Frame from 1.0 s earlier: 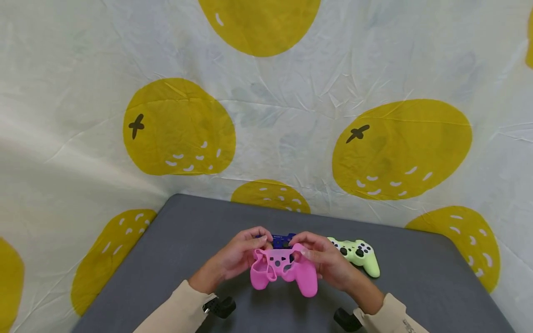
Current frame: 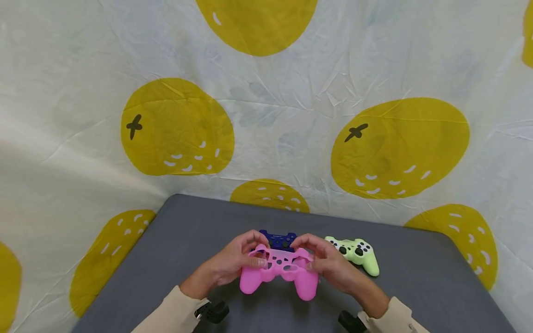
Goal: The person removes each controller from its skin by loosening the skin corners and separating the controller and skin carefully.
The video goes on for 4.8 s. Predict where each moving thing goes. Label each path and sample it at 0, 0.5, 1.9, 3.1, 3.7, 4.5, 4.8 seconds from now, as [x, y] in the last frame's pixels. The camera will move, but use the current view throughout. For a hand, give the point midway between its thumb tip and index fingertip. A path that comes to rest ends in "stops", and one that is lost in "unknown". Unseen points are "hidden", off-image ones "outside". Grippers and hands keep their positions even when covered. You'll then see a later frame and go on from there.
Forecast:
pink silicone controller skin: [279, 266] [275, 267] [273, 279] [270, 273] [272, 277] [285, 284] [285, 284]
left hand: [273, 254] [270, 254] [261, 263] [260, 265] [259, 269] [259, 256] [273, 243]
right hand: [302, 256] [304, 262] [301, 275] [297, 279] [299, 281] [312, 267] [316, 262]

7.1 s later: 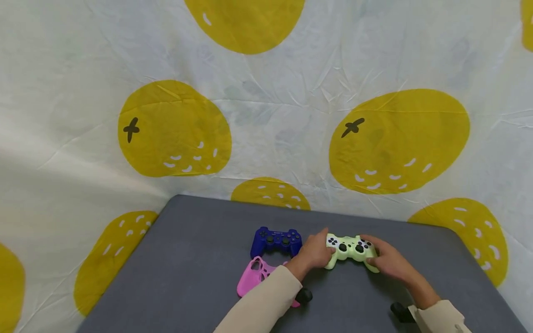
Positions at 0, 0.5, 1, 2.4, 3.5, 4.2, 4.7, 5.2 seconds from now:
white controller with light green skin: [351, 249] [353, 246] [354, 243] [348, 242] [351, 238] stops
left hand: [339, 239] [339, 238] [339, 235] [338, 231] [342, 229] [343, 231] [344, 232] [347, 228]

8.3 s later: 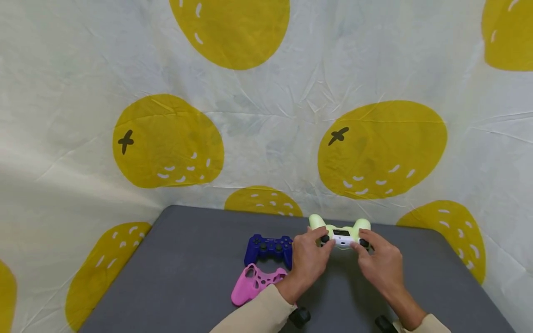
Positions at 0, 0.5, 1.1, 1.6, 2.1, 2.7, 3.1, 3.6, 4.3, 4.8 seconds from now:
white controller with light green skin: [341, 236] [340, 240] [337, 245] [335, 249] [334, 251] [334, 251] stops
left hand: [338, 235] [338, 240] [335, 247] [333, 251] [331, 253] [330, 256] stops
right hand: [363, 238] [362, 243] [358, 248] [355, 252] [353, 254] [352, 254] [349, 259] [348, 264] stops

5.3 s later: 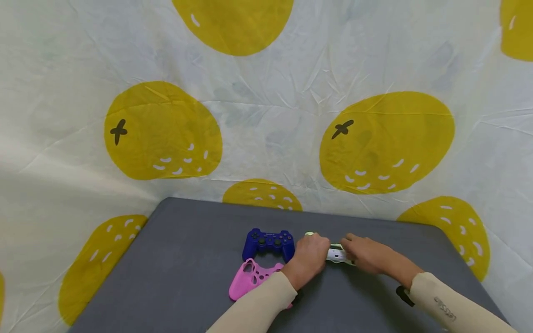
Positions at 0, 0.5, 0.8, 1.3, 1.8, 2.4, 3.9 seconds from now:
right hand: [353, 258] [365, 259] [365, 259] [357, 263] [357, 264] [362, 262] [361, 258]

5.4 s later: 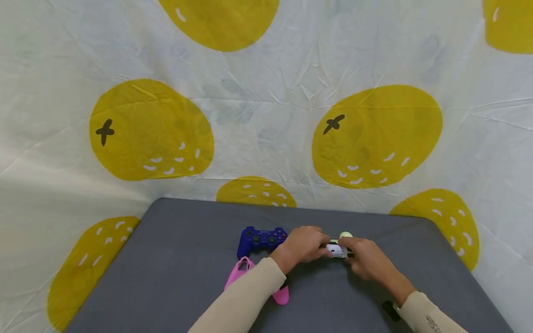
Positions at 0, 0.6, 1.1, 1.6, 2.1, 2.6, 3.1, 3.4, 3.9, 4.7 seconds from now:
left hand: [333, 255] [332, 252] [336, 250] [333, 250] [330, 251] [323, 243] [320, 247] [329, 250] [317, 251] [318, 241]

